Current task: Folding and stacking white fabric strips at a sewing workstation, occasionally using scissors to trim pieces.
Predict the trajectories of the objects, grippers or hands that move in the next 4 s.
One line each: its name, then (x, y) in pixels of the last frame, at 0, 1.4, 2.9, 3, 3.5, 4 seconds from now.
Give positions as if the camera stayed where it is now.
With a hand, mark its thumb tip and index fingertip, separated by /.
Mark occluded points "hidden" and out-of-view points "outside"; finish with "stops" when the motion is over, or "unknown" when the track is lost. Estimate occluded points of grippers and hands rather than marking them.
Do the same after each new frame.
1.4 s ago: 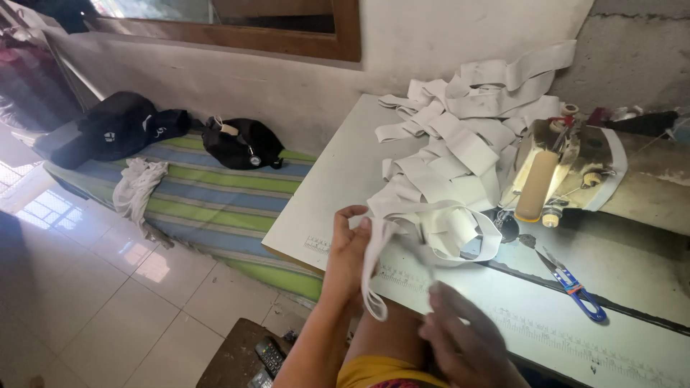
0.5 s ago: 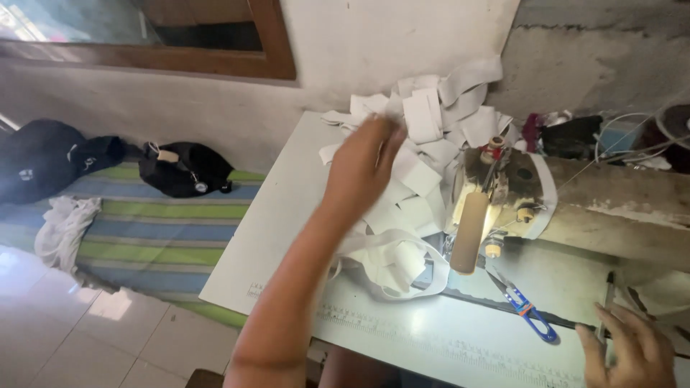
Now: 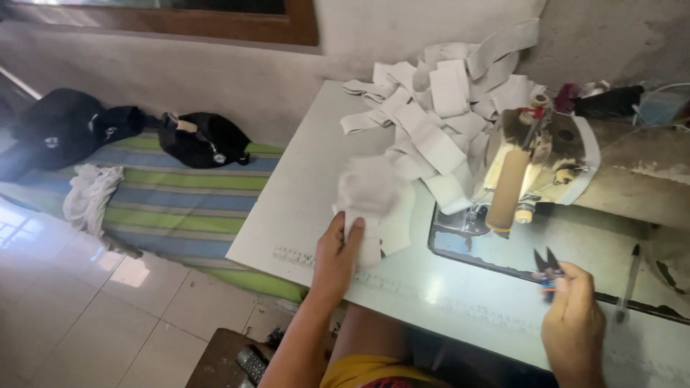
blue thread snips: (550, 275) (362, 269) (368, 278) (371, 276) (399, 257) (369, 287)
white fabric loop: (364, 199) (321, 266) (329, 272) (329, 274) (305, 285) (308, 294)
left hand: (361, 220)/(366, 230) (320, 278)/(327, 260) (324, 285)/(336, 290) (307, 288)/(343, 275) (341, 278)/(337, 249) (337, 285)/(333, 267)
right hand: (564, 282)/(558, 268) (363, 284)/(382, 293) (346, 285)/(362, 282) (348, 285)/(356, 286) (383, 262)/(389, 248) (371, 303)/(380, 302)

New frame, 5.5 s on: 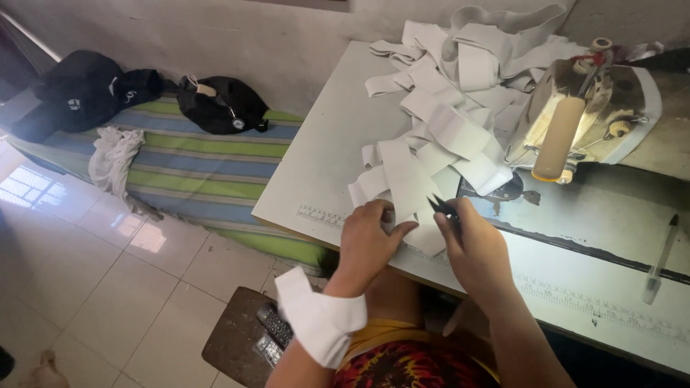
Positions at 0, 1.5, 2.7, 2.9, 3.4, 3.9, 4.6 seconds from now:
blue thread snips: (445, 211) (443, 200) (426, 238) (388, 273) (385, 290) (448, 252) (425, 218)
white fabric loop: (320, 318) (295, 337) (296, 330) (290, 333) (291, 351) (321, 326) (303, 341)
white fabric loop: (405, 189) (384, 199) (388, 249) (370, 263) (317, 257) (361, 282) (330, 323)
white fabric loop: hidden hidden (397, 180) (397, 180) (397, 180) (392, 174) (400, 215)
left hand: (416, 224)/(391, 213) (419, 258)/(428, 245) (364, 244)/(349, 234) (373, 265)/(367, 242) (276, 231)/(230, 198) (440, 205)/(422, 174) (399, 217)/(403, 220)
right hand: (439, 216)/(446, 213) (450, 209)/(460, 215) (395, 239)/(397, 238) (370, 278)/(359, 239) (365, 298)/(373, 293) (417, 263)/(428, 240) (431, 231)/(435, 228)

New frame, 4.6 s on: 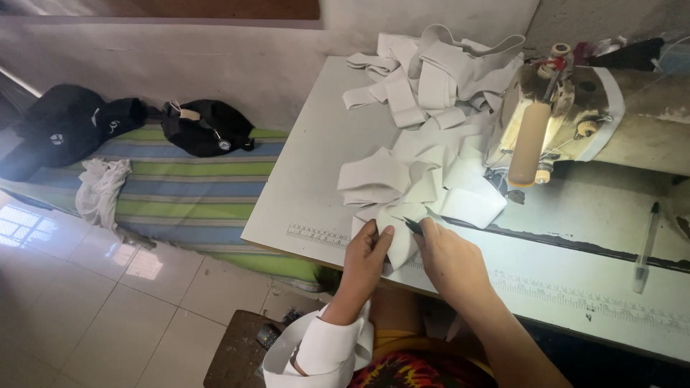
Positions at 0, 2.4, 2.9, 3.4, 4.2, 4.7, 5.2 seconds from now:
blue thread snips: (414, 227) (504, 233) (500, 235) (503, 232) (392, 258) (390, 264) (431, 246)
white fabric loop: (388, 228) (330, 211) (330, 211) (330, 211) (333, 222) (351, 229) (369, 236)
right hand: (422, 241)/(426, 237) (483, 221)/(481, 217) (482, 224)/(479, 221) (481, 222)/(481, 215) (369, 260)/(368, 244) (360, 273)/(367, 248) (405, 247)/(399, 244)

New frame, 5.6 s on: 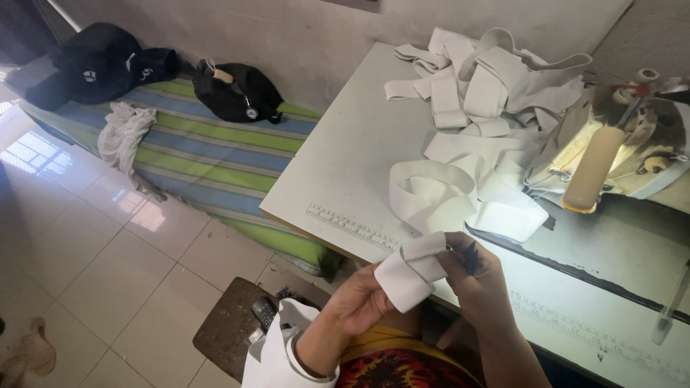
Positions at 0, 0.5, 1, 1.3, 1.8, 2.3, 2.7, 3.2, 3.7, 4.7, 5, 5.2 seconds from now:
blue thread snips: (468, 258) (457, 274) (444, 292) (407, 306) (451, 276) (449, 271) (448, 268) (450, 237) (439, 236) (469, 250) (454, 270) (483, 251)
white fabric loop: (411, 272) (394, 328) (411, 291) (391, 311) (416, 279) (374, 303) (369, 311) (349, 314) (350, 318) hidden hidden hidden
white fabric loop: (431, 196) (431, 196) (431, 196) (431, 196) (431, 196) (431, 196) (433, 193) (424, 215) (429, 220) (348, 289) (359, 309) (355, 316)
white fabric loop: hidden hidden hidden hidden hidden hidden hidden hidden hidden (455, 213) (450, 233) (458, 251)
left hand: (398, 277)/(412, 261) (275, 289)/(261, 257) (386, 279)/(394, 276) (389, 276)/(395, 280) (411, 274)/(391, 256) (447, 314)/(468, 263) (448, 231)/(434, 204) (430, 235)/(409, 216) (434, 242)/(413, 223) (308, 271)/(324, 263) (438, 252)/(452, 227) (454, 273)/(459, 246)
right hand: (439, 253)/(433, 243) (394, 302)/(378, 272) (434, 278)/(423, 258) (427, 292)/(400, 270) (433, 264)/(436, 248) (357, 352)/(325, 333) (444, 277)/(443, 261) (464, 252)/(461, 247) (458, 250)/(453, 245) (463, 255)/(466, 241) (451, 292)/(453, 277) (491, 266)/(488, 258)

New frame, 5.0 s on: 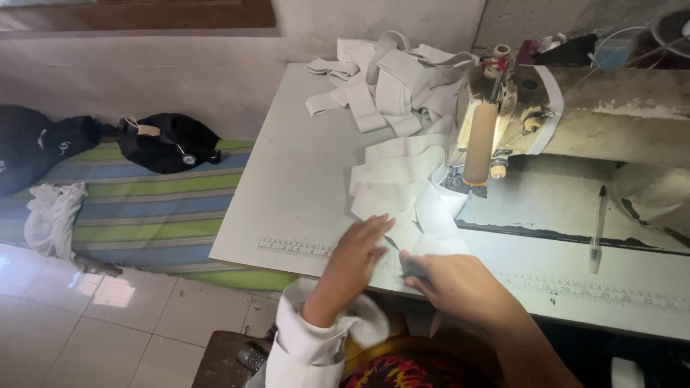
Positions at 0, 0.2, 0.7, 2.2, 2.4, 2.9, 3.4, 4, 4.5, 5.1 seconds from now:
blue thread snips: (408, 260) (429, 234) (415, 221) (410, 215) (409, 216) (410, 212) (391, 261) (397, 255) (392, 246) (387, 272)
white fabric loop: (323, 329) (323, 336) (322, 343) (329, 338) (328, 338) (326, 338) hidden hidden hidden hidden
white fabric loop: (394, 226) (406, 241) (398, 236) (395, 227) (395, 227) (393, 225) (377, 259) (314, 313) (296, 379) hidden
white fabric loop: hidden hidden hidden hidden hidden hidden (391, 189) (339, 183) (347, 238) (350, 241)
left hand: (387, 248)/(394, 221) (407, 263)/(407, 235) (400, 262)/(406, 241) (401, 259)/(405, 239) (401, 259)/(405, 240) (400, 260)/(404, 238) (375, 296)/(380, 296) (367, 219)/(373, 199) (375, 286)/(384, 260) (364, 312)/(372, 313)
right hand: (410, 282)/(409, 267) (438, 246)/(435, 240) (452, 239)/(434, 232) (441, 225)/(431, 226) (442, 225)/(431, 226) (432, 229)/(430, 224) (375, 268)/(373, 260) (401, 267)/(407, 268) (411, 257)/(405, 244) (384, 289)/(383, 257)

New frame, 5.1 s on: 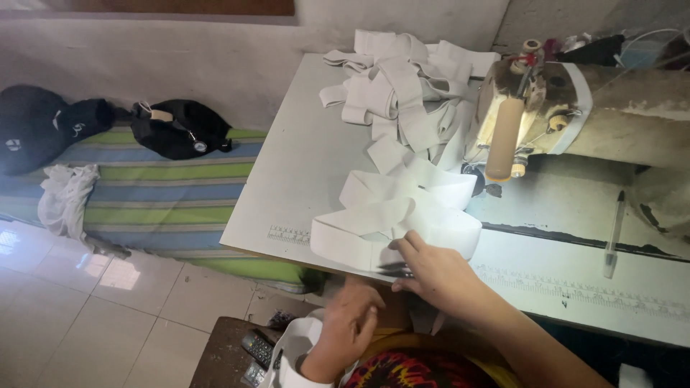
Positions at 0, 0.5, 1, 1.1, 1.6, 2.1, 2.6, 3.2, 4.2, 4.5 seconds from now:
blue thread snips: (397, 269) (380, 251) (394, 233) (397, 229) (410, 211) (398, 215) (411, 233) (363, 319) (403, 230) (402, 229)
white fabric loop: (361, 237) (359, 269) (358, 311) (321, 330) (334, 329) (333, 331) hidden hidden hidden hidden
white fabric loop: (415, 207) (415, 207) (415, 207) (415, 207) (390, 214) (388, 217) (392, 217) (332, 310) (339, 317) (338, 316)
white fabric loop: hidden hidden (440, 181) (440, 181) (440, 181) (440, 181) (440, 181) (440, 181) (396, 216) (396, 216)
left hand: (373, 308)/(381, 309) (393, 327)/(413, 326) (359, 254)/(351, 227) (384, 239)/(392, 221) (395, 254)/(408, 234) (394, 255)/(408, 237) (384, 306)/(403, 310) (390, 260)/(384, 261) (377, 238)/(373, 244) (376, 240)/(371, 246)
right hand: (393, 287)/(393, 255) (409, 259)/(396, 253) (329, 361)/(321, 351) (344, 324)/(346, 302) (446, 221)/(434, 221) (434, 225)/(424, 224) (410, 251)/(417, 223) (343, 337)/(339, 304) (416, 240)/(420, 239) (416, 238)/(420, 238)

